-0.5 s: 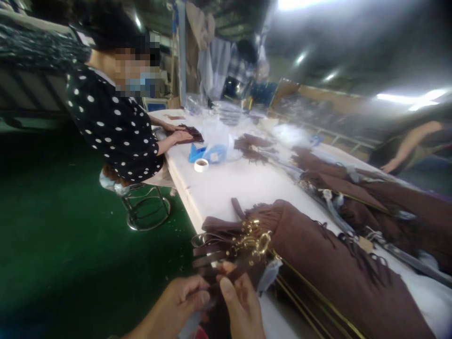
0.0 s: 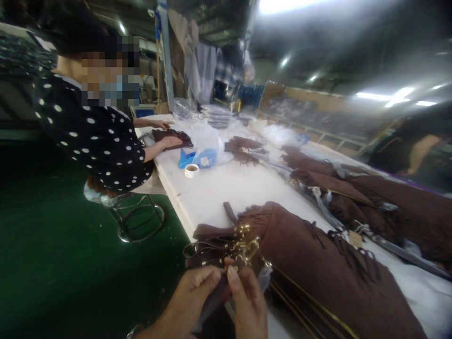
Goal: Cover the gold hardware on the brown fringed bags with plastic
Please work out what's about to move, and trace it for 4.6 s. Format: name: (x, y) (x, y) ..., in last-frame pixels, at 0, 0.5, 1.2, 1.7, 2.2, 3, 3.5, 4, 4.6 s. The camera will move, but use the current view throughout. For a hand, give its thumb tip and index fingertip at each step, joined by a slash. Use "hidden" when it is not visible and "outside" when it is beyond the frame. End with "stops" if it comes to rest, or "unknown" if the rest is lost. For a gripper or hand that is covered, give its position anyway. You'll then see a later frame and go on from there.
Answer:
brown strap with gold clasp: (227, 278) (232, 269) (229, 270) (235, 269) (238, 263) (237, 280) (233, 284) (231, 281) (234, 283)
clear plastic sleeve: hidden hidden (216, 282) (239, 262) (240, 257) (240, 275) (244, 265) (244, 262) (250, 253)
left hand: (222, 272)/(229, 283) (227, 259)/(229, 281) (238, 251)/(242, 267) (252, 241)/(256, 255) (251, 237)/(257, 244) (261, 239)/(260, 257) (241, 262)/(246, 269) (243, 265)/(237, 262) (249, 276)/(248, 275)

